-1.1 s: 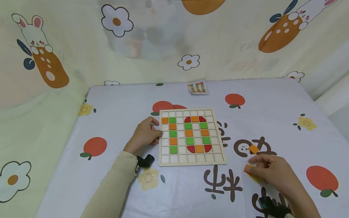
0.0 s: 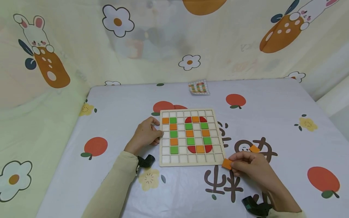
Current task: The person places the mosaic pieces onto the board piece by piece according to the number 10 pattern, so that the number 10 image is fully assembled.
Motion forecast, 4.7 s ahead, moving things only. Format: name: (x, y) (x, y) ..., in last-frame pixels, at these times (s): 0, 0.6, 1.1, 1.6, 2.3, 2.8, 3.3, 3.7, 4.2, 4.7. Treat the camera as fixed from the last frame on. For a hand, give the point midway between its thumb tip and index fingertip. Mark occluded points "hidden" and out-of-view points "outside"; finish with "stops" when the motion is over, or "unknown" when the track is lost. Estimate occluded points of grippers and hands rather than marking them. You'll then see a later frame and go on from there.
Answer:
orange square mosaic tile: (227, 164) (213, 157) (201, 152) (190, 151) (174, 151) (168, 150) stops
right hand: (233, 160) (219, 153) (208, 149) (198, 148) (182, 147) (176, 145) (173, 145) (175, 144) (178, 147) (235, 143)

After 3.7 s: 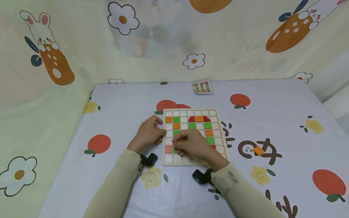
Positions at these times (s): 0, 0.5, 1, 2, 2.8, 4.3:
orange square mosaic tile: (258, 151) (258, 151) (253, 150) (242, 149) (217, 148) hidden
right hand: (178, 143) (181, 146) (239, 144) (247, 147) (223, 144) unknown

